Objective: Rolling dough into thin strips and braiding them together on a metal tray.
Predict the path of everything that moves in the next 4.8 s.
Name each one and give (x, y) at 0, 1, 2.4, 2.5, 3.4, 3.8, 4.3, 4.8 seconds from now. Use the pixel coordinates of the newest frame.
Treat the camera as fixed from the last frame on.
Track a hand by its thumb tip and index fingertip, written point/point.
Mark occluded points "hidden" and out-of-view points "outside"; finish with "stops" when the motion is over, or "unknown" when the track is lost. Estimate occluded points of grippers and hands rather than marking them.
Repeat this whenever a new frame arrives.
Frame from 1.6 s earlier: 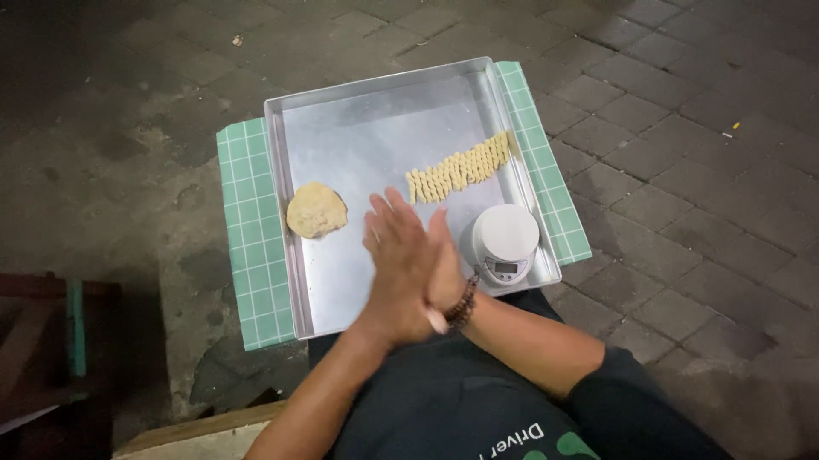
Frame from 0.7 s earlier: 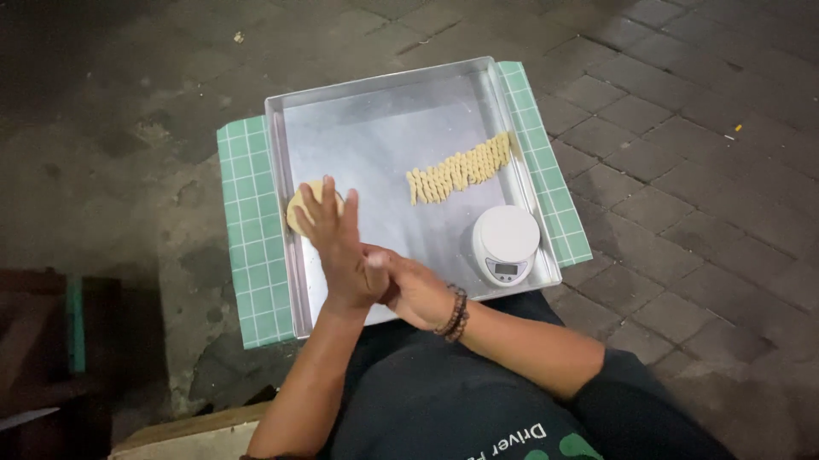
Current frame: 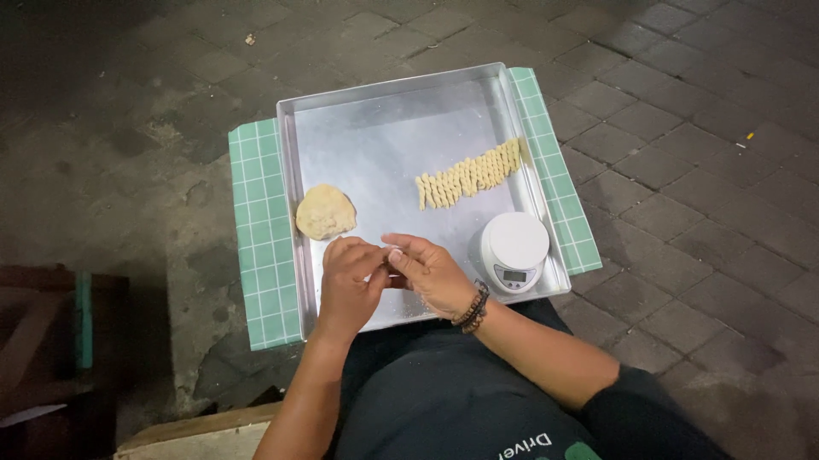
left hand: (388, 262)/(393, 255) (320, 217)/(318, 207) (423, 288)/(400, 212) (467, 325)/(455, 239) (454, 332)/(451, 237) (442, 304)/(420, 211) (471, 363)/(475, 268) (453, 317)/(448, 226)
right hand: (389, 253)/(380, 239) (391, 267)/(393, 255) (402, 258)/(381, 216) (403, 265)/(377, 221) (439, 236)/(394, 218) (454, 245)/(411, 212) (460, 259)/(423, 204) (455, 325)/(435, 244)

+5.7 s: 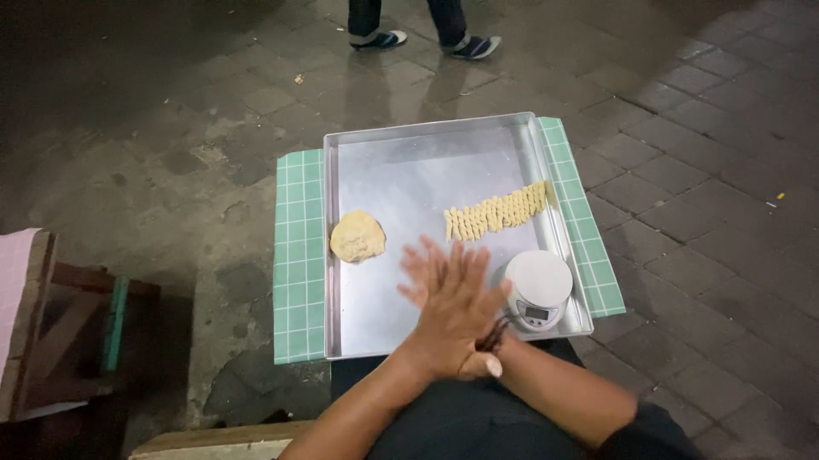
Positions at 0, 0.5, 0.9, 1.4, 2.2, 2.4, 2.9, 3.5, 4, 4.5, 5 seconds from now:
left hand: (490, 345)/(479, 258) (474, 337)/(470, 248) (476, 331)/(472, 246) (482, 345)/(475, 255) (495, 354)/(490, 269) (475, 331)/(466, 251) (491, 356)/(496, 270) (490, 352)/(489, 261) (483, 337)/(477, 254) (479, 342)/(476, 260) (497, 374)/(504, 281)
right hand: (509, 369)/(511, 283) (500, 293)/(462, 237) (496, 261)/(444, 232) (506, 367)/(508, 278) (471, 245)/(419, 231) (483, 239)/(427, 229) (478, 244)/(419, 239) (494, 248)/(435, 237) (506, 351)/(491, 258) (489, 257)/(438, 242) (483, 251)/(434, 237)

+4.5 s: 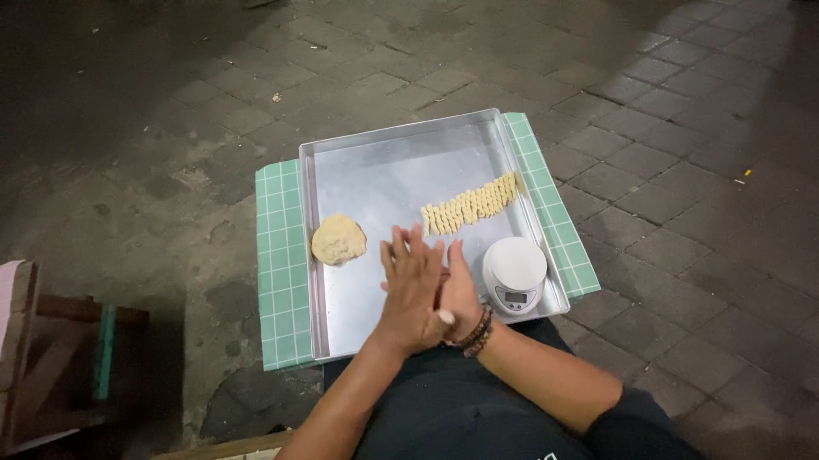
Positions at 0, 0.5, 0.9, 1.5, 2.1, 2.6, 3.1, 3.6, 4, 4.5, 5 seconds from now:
left hand: (452, 320)/(443, 243) (471, 348)/(470, 260) (454, 326)/(449, 245) (480, 342)/(473, 257) (450, 315)/(441, 236) (469, 345)/(466, 254) (440, 316)/(433, 238) (476, 342)/(472, 259) (468, 338)/(469, 256) (447, 308)/(434, 234) (470, 337)/(465, 253)
right hand: (458, 242)/(409, 232) (452, 236)/(405, 227) (456, 272)/(422, 230) (455, 238)/(408, 230) (456, 239)/(410, 229) (434, 239)/(391, 229) (434, 242)/(393, 230) (439, 232)/(400, 218) (459, 231)/(403, 224) (451, 232)/(399, 229) (444, 229)/(396, 232)

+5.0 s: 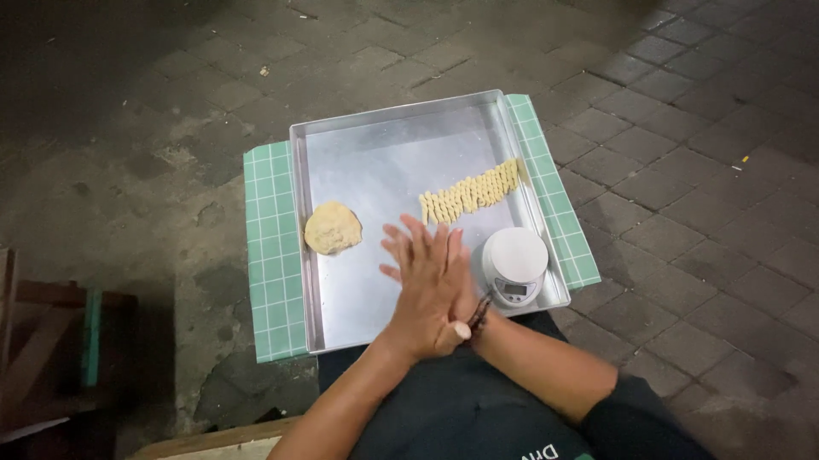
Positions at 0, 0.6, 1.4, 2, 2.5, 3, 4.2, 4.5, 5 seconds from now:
left hand: (476, 336)/(471, 249) (432, 303)/(418, 220) (450, 323)/(442, 240) (393, 296)/(392, 211) (443, 333)/(446, 238) (416, 296)/(402, 217) (373, 291)/(369, 208) (396, 288)/(388, 213) (443, 332)/(434, 244)
right hand: (449, 222)/(398, 225) (431, 245)/(379, 251) (453, 250)/(414, 224) (442, 250)/(386, 252) (467, 311)/(426, 209) (402, 271)/(423, 238) (421, 283)/(395, 241) (445, 253)/(391, 273) (470, 225)/(433, 201)

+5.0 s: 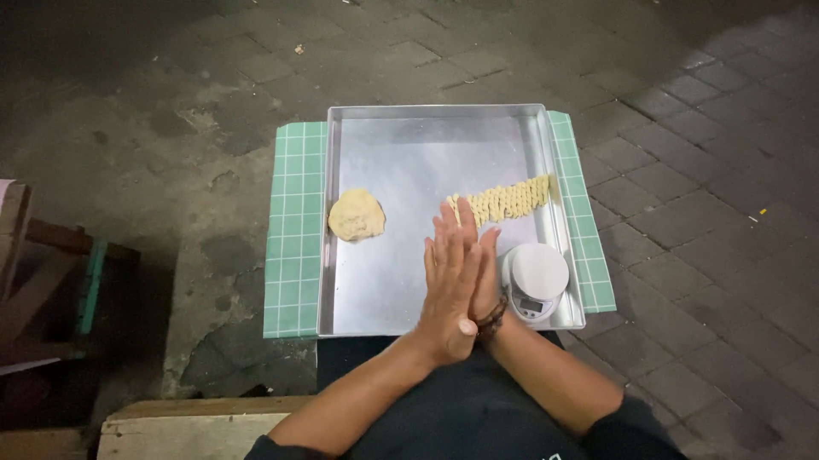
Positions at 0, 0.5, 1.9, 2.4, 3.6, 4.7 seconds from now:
small dough piece: (443, 289) (443, 285) hidden hidden (426, 282) (422, 288)
left hand: (472, 333)/(473, 244) (479, 333)/(476, 244) (471, 330)/(478, 243) (403, 249)/(401, 221) (428, 320)/(424, 288) (408, 288)/(412, 284)
right hand: (500, 231)/(465, 201) (454, 237)/(422, 215) (470, 226)/(445, 207) (421, 270)/(416, 254) (419, 321)/(427, 285) (429, 288)/(430, 287)

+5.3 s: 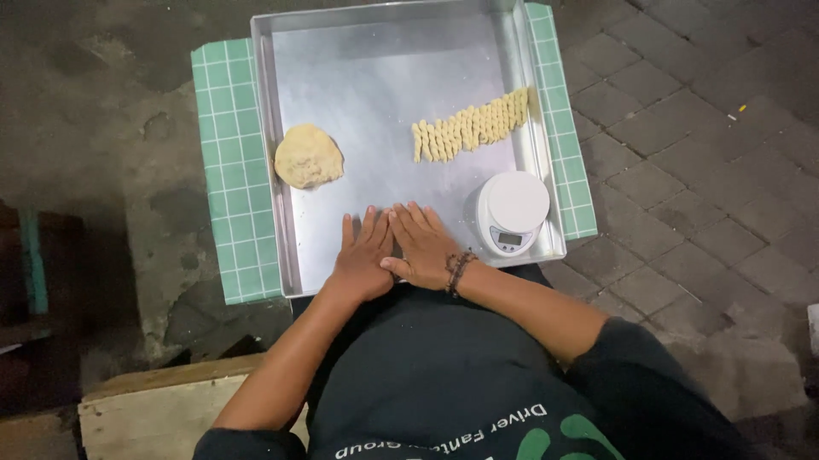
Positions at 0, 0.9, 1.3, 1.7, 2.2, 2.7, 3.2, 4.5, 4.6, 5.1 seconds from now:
small dough piece: (389, 221) (378, 202) (400, 225) hidden hidden hidden (398, 241) (373, 197) (376, 196) (382, 233)
left hand: (396, 262)/(394, 222) (368, 211)/(371, 199) (388, 230)/(390, 220) (355, 228)/(352, 213) (334, 229)/(298, 194) stops
right hand: (381, 264)/(390, 214) (386, 209)/(386, 202) (410, 232)/(409, 229) (378, 250)/(387, 213) (342, 191)/(361, 140) (370, 195)/(372, 175) (408, 243)/(406, 239) (376, 197)/(381, 198) (379, 197)/(383, 196) (379, 233)/(376, 219)

